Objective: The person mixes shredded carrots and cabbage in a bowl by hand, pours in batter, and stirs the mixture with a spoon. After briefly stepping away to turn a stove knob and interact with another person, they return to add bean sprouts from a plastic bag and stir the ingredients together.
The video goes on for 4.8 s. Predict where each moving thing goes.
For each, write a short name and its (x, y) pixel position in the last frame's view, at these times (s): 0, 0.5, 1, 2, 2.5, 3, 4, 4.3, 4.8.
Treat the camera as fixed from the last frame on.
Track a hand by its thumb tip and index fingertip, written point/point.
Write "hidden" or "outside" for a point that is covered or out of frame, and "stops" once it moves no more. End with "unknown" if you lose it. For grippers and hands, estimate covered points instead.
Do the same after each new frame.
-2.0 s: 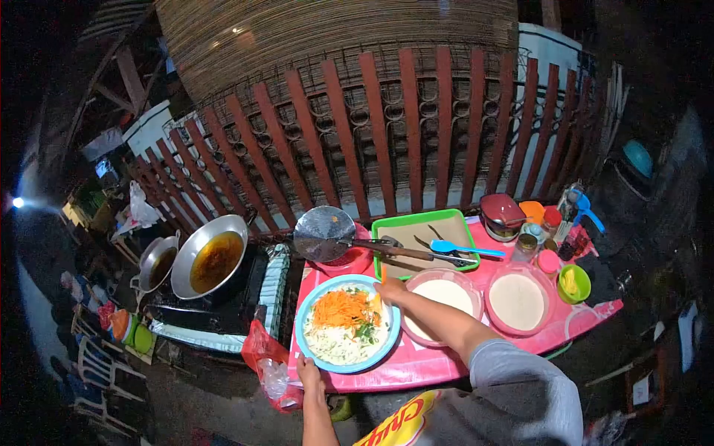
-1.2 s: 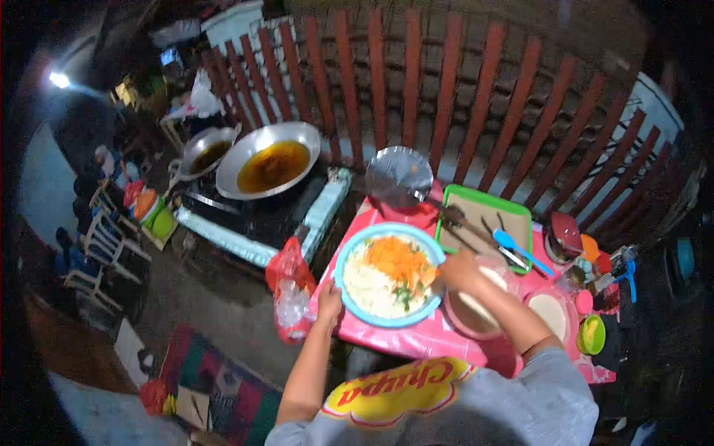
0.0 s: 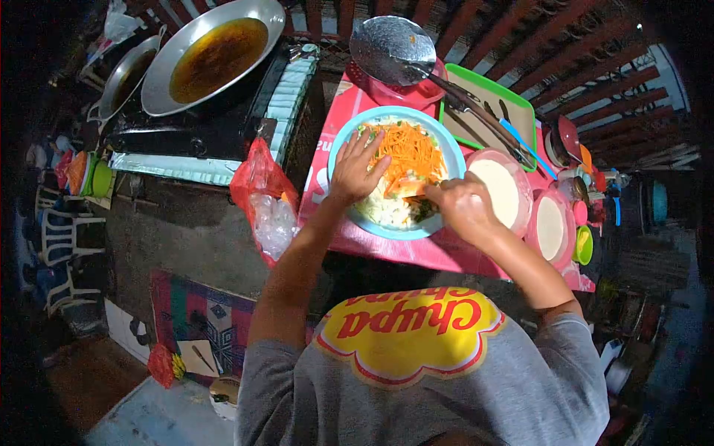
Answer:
orange plastic spoon: (418, 194) (430, 193) (428, 190) (415, 187) (414, 183) (436, 163) (444, 144) (419, 150) (424, 127)
left hand: (388, 162)/(381, 133) (383, 157)/(375, 130) (381, 159)/(374, 132) (378, 157)/(373, 131) (375, 155)/(372, 131) (382, 158)/(373, 132) (376, 162)/(362, 135) (379, 165)/(365, 139) (377, 176)/(354, 153)
right hand: (441, 200)/(436, 195) (451, 201)/(442, 195) (452, 197)/(443, 191) (425, 202)/(420, 192) (433, 195)/(424, 185) (461, 187)/(459, 167) (459, 157)/(458, 148) (431, 160)/(428, 150) (441, 136)/(435, 127)

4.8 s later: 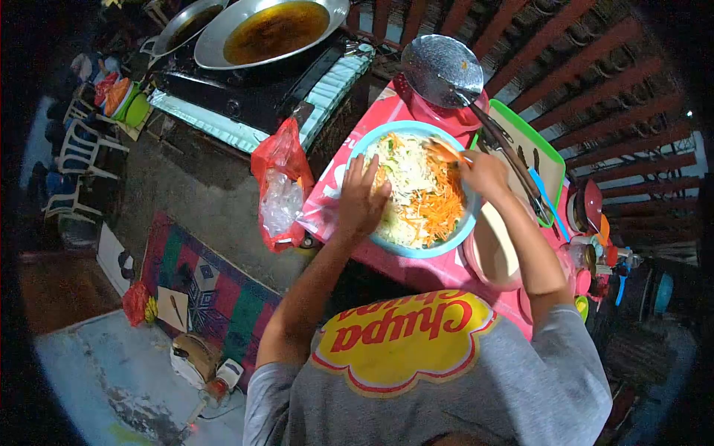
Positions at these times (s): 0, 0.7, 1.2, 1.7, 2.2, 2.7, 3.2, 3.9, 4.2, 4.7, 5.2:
orange plastic spoon: (451, 152) (431, 197) (412, 198) (419, 205) (413, 165) (438, 156) (438, 195) (418, 218) (414, 190) (396, 188) (420, 157)
left hand: (389, 184)/(375, 156) (397, 182)/(385, 154) (383, 172)/(379, 146) (377, 164)/(376, 141) (385, 143)/(391, 129) (397, 147)/(400, 130) (413, 160)/(414, 138) (392, 165)/(393, 144) (387, 161)/(392, 143) (380, 148)/(391, 136) (388, 147)/(399, 133)
right hand: (464, 164)/(462, 155) (449, 207)/(444, 198) (419, 200)/(419, 197) (444, 210)/(439, 209) (429, 175)/(427, 173) (463, 166)/(448, 154) (453, 208)/(447, 198) (430, 227)/(429, 227) (436, 202)/(433, 198) (416, 200)/(415, 198) (438, 170)/(436, 163)

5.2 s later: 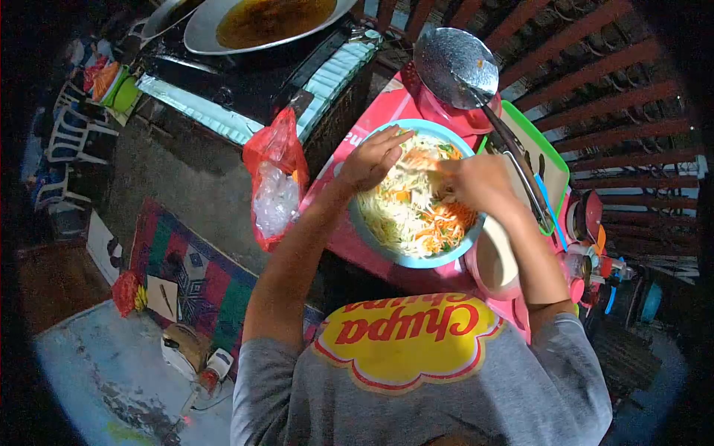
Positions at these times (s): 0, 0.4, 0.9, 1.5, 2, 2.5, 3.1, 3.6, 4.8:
orange plastic spoon: (432, 165) (436, 176) (465, 223) (469, 210) (476, 196) (447, 188) (429, 157) (415, 153) (462, 165)
left hand: (397, 151)/(409, 135) (397, 150)/(407, 134) (398, 152)/(408, 135) (401, 160)/(406, 136) (453, 254)/(459, 235) (380, 168)/(376, 147) (389, 169)/(386, 144) (381, 172)/(371, 143) (385, 191)/(376, 165)
right hand: (451, 182)/(448, 173) (461, 196)/(453, 182) (487, 228)/(479, 223) (492, 222)/(484, 212) (496, 207)/(493, 202) (458, 200)/(454, 192) (447, 174)/(441, 166) (430, 170)/(426, 152) (471, 174)/(478, 171)

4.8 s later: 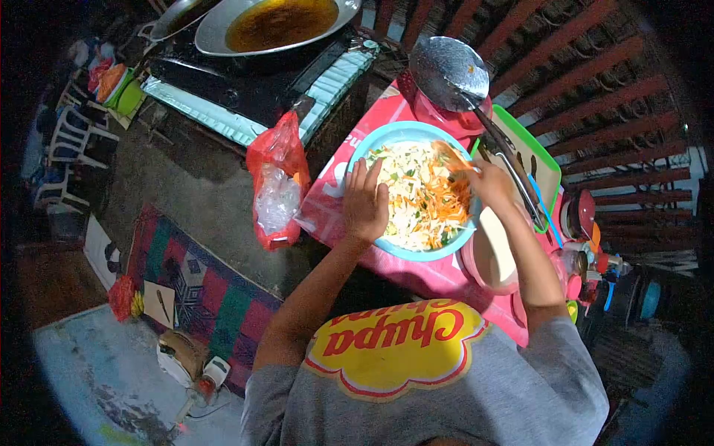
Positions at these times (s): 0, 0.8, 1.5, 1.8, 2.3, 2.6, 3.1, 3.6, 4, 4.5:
orange plastic spoon: (456, 162) (461, 174) (455, 183) (405, 143) (449, 221) (479, 171) (428, 185) (433, 141) (412, 190) (428, 150)
left hand: (385, 184)/(376, 161) (359, 215)/(354, 199) (365, 176)/(354, 157) (375, 172)/(356, 151) (421, 221)/(412, 188) (387, 204)/(374, 176) (382, 195)/(367, 169) (356, 212)/(342, 195) (352, 162)/(352, 146) (378, 181)/(360, 160)
right hand: (465, 170)/(471, 168) (483, 189)/(480, 174) (478, 196)/(467, 179) (414, 151)/(406, 142) (464, 235)/(449, 218) (499, 185)/(496, 173) (450, 210)/(441, 193) (438, 150)/(439, 140) (440, 207)/(424, 195) (443, 161)/(439, 153)

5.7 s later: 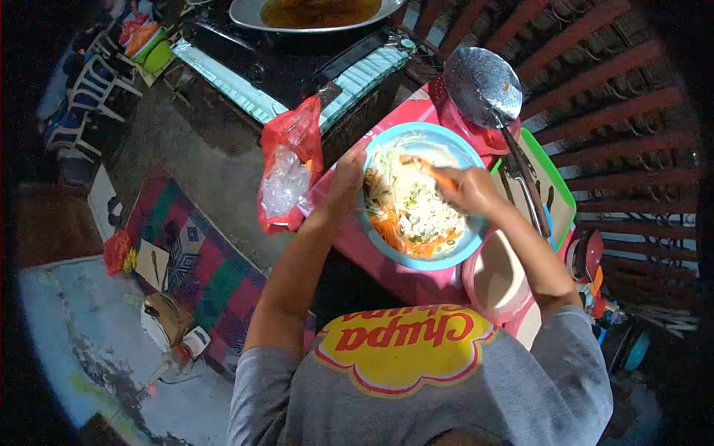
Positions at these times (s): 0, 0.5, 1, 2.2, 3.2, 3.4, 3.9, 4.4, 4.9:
orange plastic spoon: (434, 175) (460, 198) (408, 175) (438, 221) (450, 214) (459, 219) (422, 168) (441, 219) (452, 234)
left hand: (365, 150)/(372, 140) (359, 178)/(358, 165) (355, 168)/(361, 155) (352, 206)/(344, 188) (364, 167)/(369, 158) (360, 192)/(351, 179) (362, 173)/(361, 161) (364, 170)/(366, 159) (340, 188)/(341, 175)
right hand: (440, 189)/(436, 171) (482, 219)/(481, 208) (430, 193)/(420, 176) (470, 246)/(458, 226) (474, 248)/(464, 225) (483, 247)/(477, 229) (437, 181)/(432, 172) (453, 240)/(451, 230) (466, 250)/(467, 249)

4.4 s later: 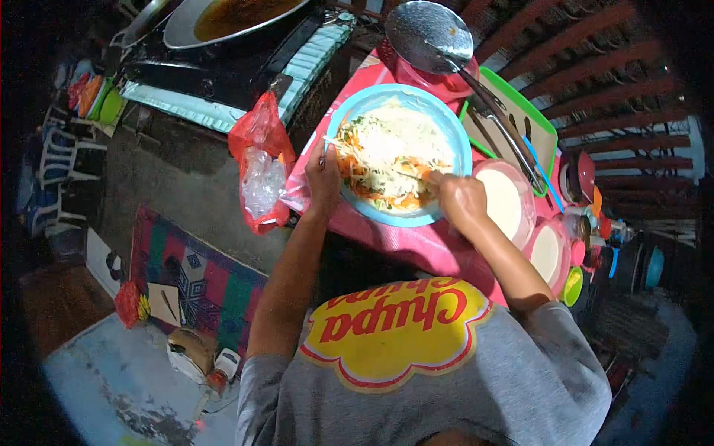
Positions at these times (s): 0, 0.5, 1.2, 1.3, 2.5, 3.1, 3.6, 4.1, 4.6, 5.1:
orange plastic spoon: (419, 172) (433, 182) (438, 189) (428, 180) (417, 157) (389, 165) (442, 112) (414, 157) (414, 162) (417, 130)
left hand: (331, 146)/(331, 135) (312, 169)/(311, 157) (321, 183)/(320, 168) (323, 176)/(319, 159) (347, 121)/(344, 102) (324, 128)/(319, 110) (361, 156)/(336, 130) (406, 225)/(364, 166) (394, 197)/(375, 147) (330, 168)/(321, 161)
right hand: (436, 189)/(432, 180) (450, 194)/(451, 193) (423, 243)/(419, 223) (434, 220)/(433, 204) (444, 172)/(440, 163) (419, 178)/(408, 166) (458, 119)/(460, 113) (444, 168)/(429, 157) (438, 169)/(436, 161) (435, 136)/(434, 129)

